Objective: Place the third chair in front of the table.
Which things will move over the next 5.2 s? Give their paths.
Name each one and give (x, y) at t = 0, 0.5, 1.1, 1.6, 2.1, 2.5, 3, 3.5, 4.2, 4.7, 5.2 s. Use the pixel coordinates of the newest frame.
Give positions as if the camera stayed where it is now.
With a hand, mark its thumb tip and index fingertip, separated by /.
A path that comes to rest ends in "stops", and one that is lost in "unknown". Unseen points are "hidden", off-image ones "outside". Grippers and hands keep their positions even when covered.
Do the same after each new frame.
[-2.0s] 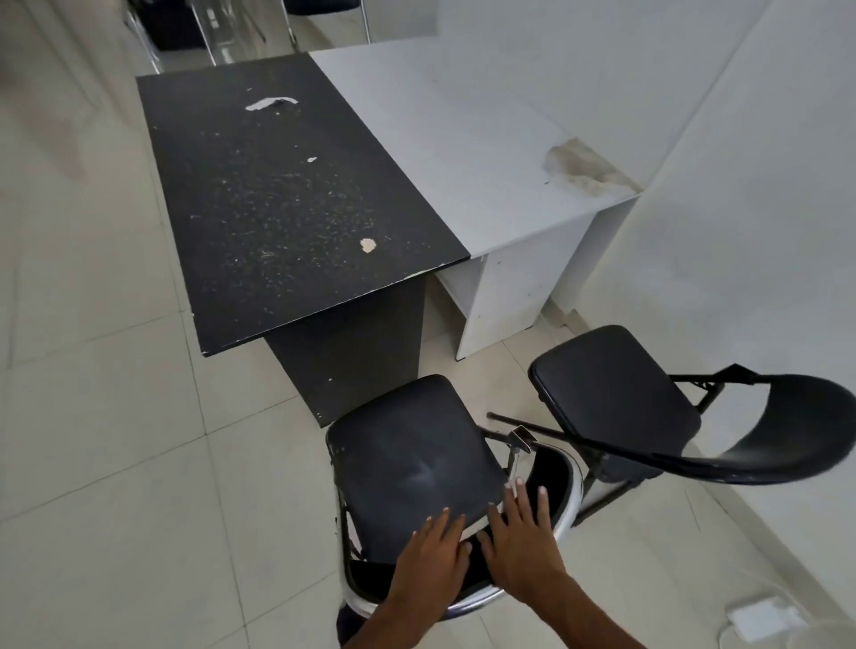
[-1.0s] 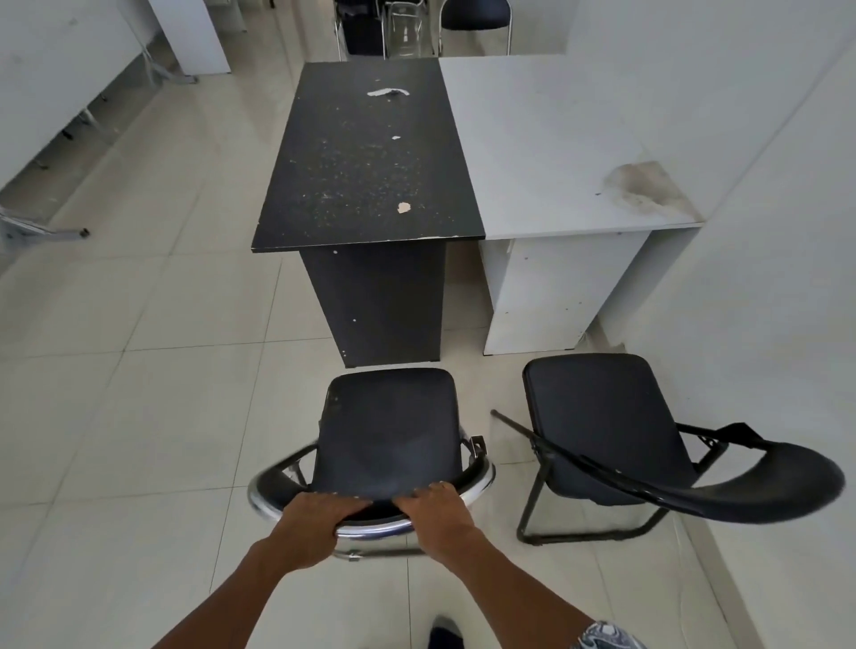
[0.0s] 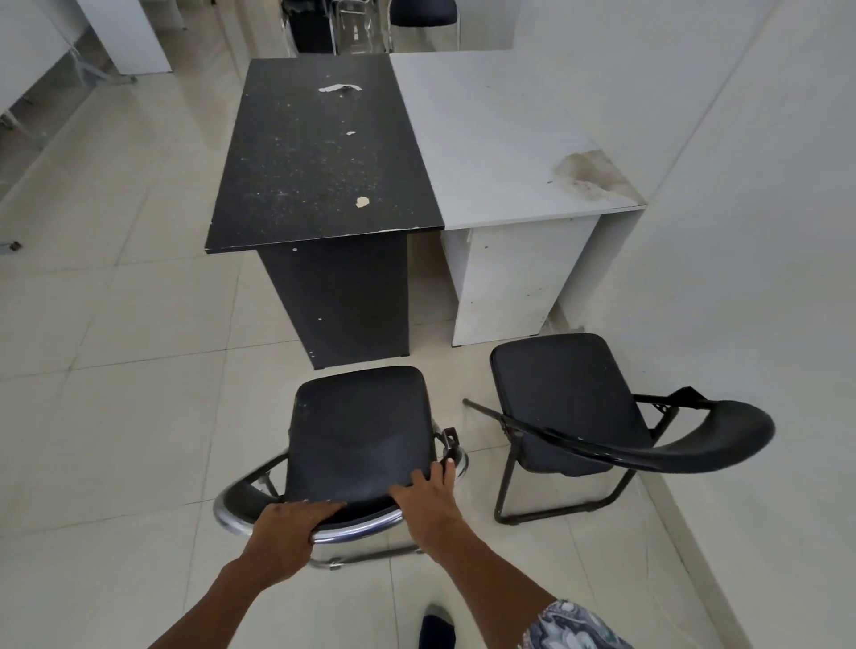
all-black folding chair: (583, 419) (583, 419) (583, 419) (583, 419) (583, 419) (590, 414) (608, 424) (618, 423) (573, 430) stops
left hand: (310, 534)/(346, 503) (315, 522)/(350, 497) (311, 531)/(344, 503) (326, 566)/(344, 523) (526, 473)/(534, 444) (607, 488)/(627, 437) (622, 501)/(645, 459) (622, 487)/(628, 458) (282, 598)/(319, 541) (291, 562)/(323, 512) (307, 561)/(322, 523)
right hand: (418, 512)/(400, 485) (419, 517)/(403, 483) (414, 519)/(392, 494) (430, 511)/(413, 466) (581, 475)/(583, 419) (721, 464)/(679, 438) (744, 473)/(697, 449) (712, 505)/(690, 471) (417, 521)/(396, 490) (418, 524)/(394, 493) (395, 547)/(398, 499)

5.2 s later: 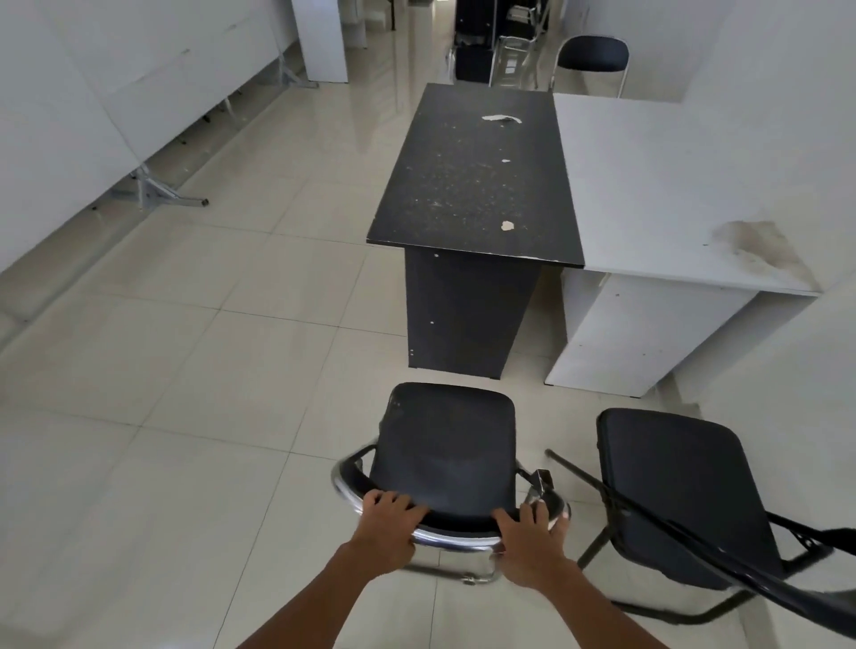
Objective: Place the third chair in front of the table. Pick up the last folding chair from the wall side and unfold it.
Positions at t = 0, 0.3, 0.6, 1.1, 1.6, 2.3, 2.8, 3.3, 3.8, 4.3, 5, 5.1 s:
left hand: (407, 537)/(424, 508) (373, 505)/(367, 480) (161, 449)/(160, 434) outside outside outside outside outside outside outside outside outside
right hand: (488, 556)/(496, 512) (409, 486)/(448, 489) (228, 438)/(270, 419) outside outside outside outside outside outside outside outside outside

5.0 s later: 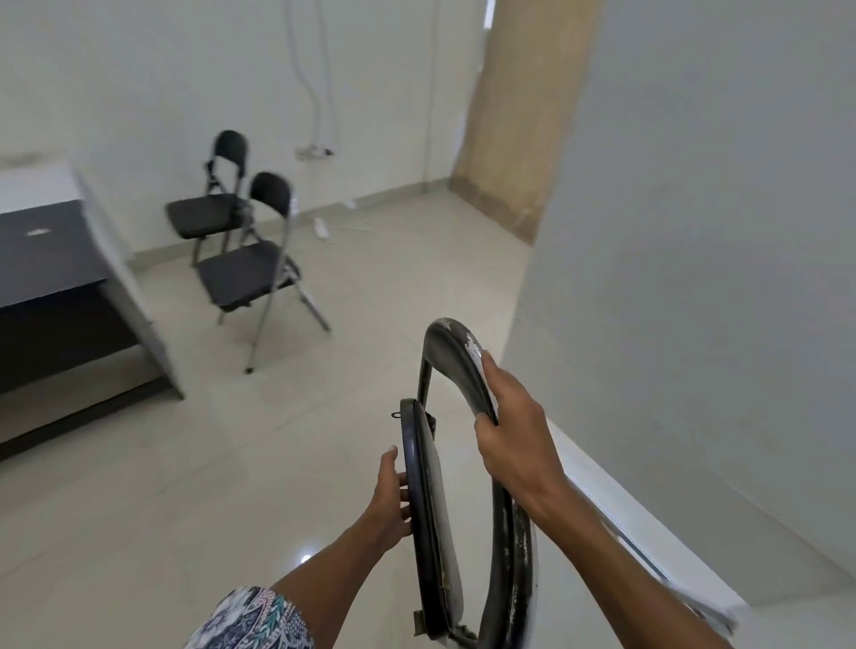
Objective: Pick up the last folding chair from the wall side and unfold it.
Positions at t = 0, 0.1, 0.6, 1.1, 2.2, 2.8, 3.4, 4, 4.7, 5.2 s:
black folding chair with worn, chipped frame: (455, 502) (405, 497) (89, 536) outside outside outside outside outside outside outside
left hand: (399, 450)/(430, 482) (330, 457)/(367, 486) outside outside outside outside outside outside outside unknown
right hand: (491, 418)/(477, 345) (406, 418)/(383, 344) outside outside unknown

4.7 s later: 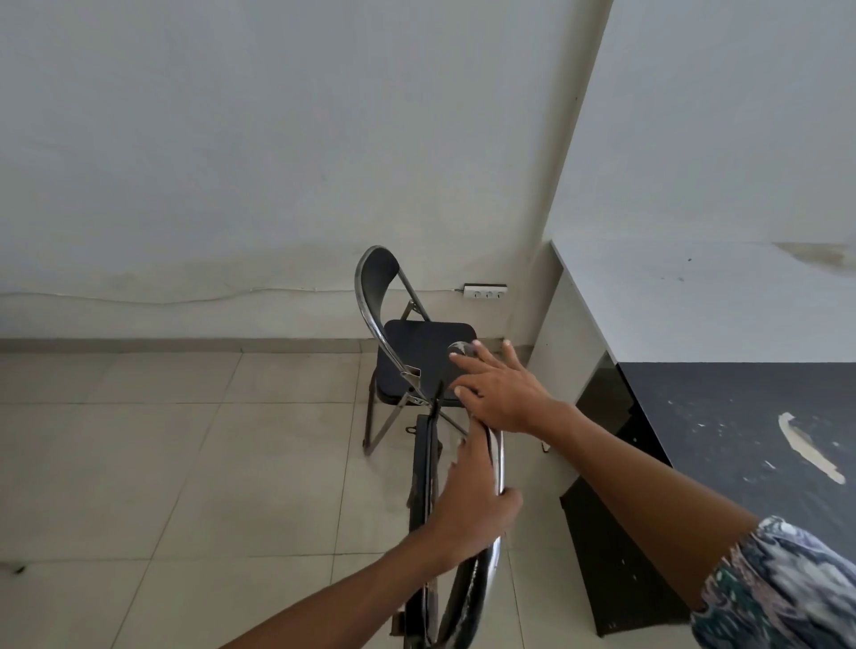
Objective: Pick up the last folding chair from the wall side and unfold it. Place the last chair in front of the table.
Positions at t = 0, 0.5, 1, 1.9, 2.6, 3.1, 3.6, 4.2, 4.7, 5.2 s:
black folding chair with worn, chipped frame: (448, 515) (410, 527) (385, 490) (407, 465) (394, 465) (388, 461) (343, 459) (326, 456) (371, 469) (372, 458)
left hand: (518, 489)/(494, 408) (429, 520)/(471, 451) (376, 450)/(416, 441) (403, 365)/(411, 327) (380, 367)/(399, 341) (360, 364)/(353, 312) (312, 361)/(319, 312) (307, 350)/(314, 305) (316, 369)/(320, 324) (339, 374)/(346, 329)
right hand: (454, 385)/(445, 391) (473, 443)/(448, 421) (428, 482)/(422, 413) (400, 450)/(413, 388) (408, 426)/(416, 407) (409, 497)/(411, 462) (363, 497)/(371, 457) (359, 489)/(372, 456) (433, 497)/(446, 475) (372, 445)/(388, 442)

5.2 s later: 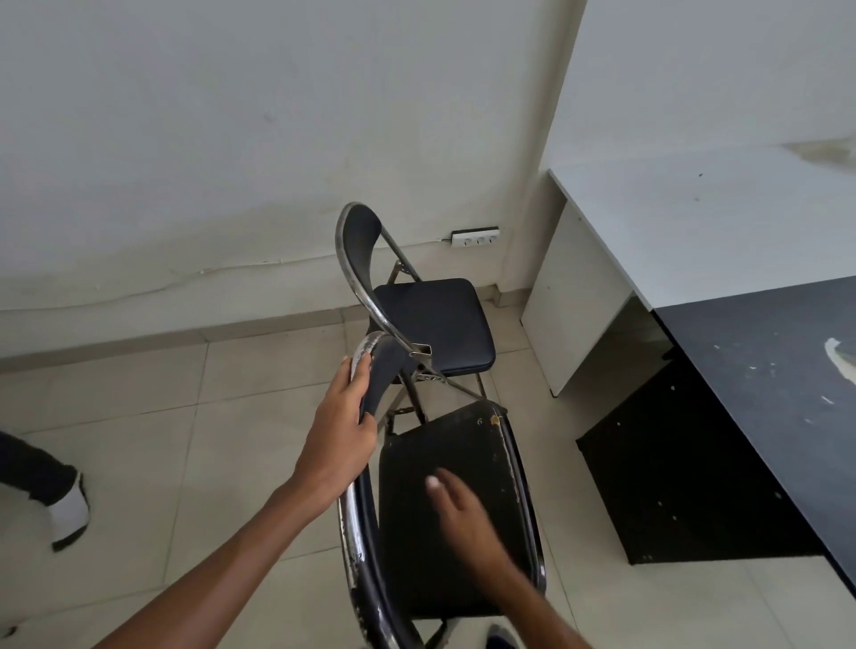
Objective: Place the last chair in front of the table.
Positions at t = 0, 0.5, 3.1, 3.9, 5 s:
black folding chair with worn, chipped frame: (441, 515) (459, 517) (454, 544) (483, 536) (475, 526)
left hand: (369, 406)/(368, 342) (385, 442)/(374, 381) (336, 474)/(360, 476) (375, 454)/(392, 478) (369, 435)/(385, 460)
right hand: (425, 481)/(436, 464) (350, 571)/(378, 482) (331, 578)/(369, 550) (379, 569)/(405, 539) (367, 549)/(388, 520)

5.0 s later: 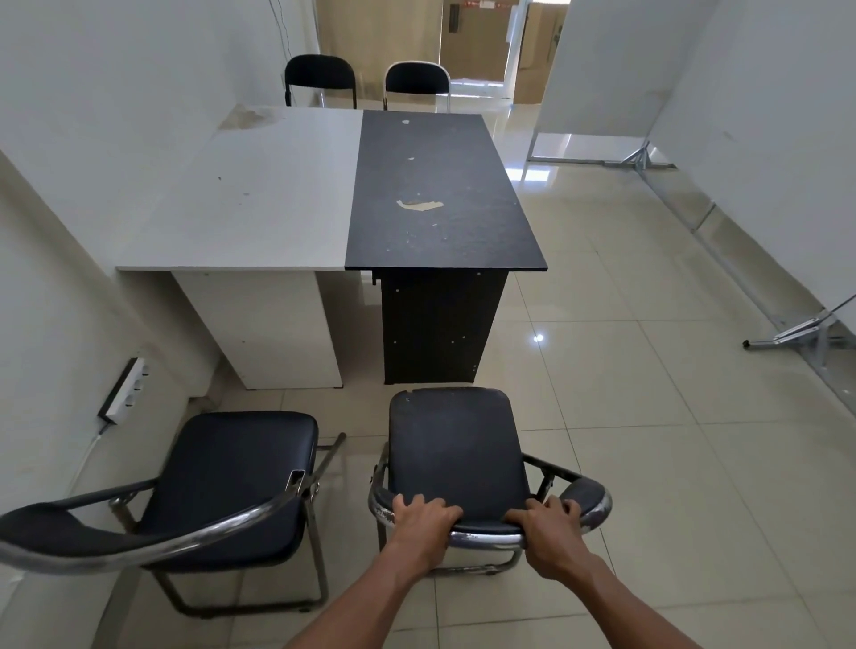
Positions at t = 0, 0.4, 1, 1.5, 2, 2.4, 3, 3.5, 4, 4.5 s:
black folding chair with steel frame: (217, 502) (217, 502) (217, 502) (199, 497) (198, 500) (214, 478) (221, 477) (225, 483) stops
left hand: (428, 526)/(452, 512) (428, 525)/(449, 510) (312, 507)/(318, 473) (64, 577)/(117, 523) (54, 558)/(120, 525) (77, 517)/(136, 489) (122, 535)/(141, 502) (294, 494)/(305, 475) (413, 538)/(432, 496) (391, 503)/(411, 502)
right hand: (532, 533)/(504, 514) (529, 534)/(504, 510) (390, 510)/(407, 483) (164, 568)/(165, 520) (171, 548)/(155, 532) (200, 510)/(177, 492) (209, 510)/(211, 470) (417, 495)/(431, 476) (503, 553)/(488, 511) (501, 529)/(472, 504)

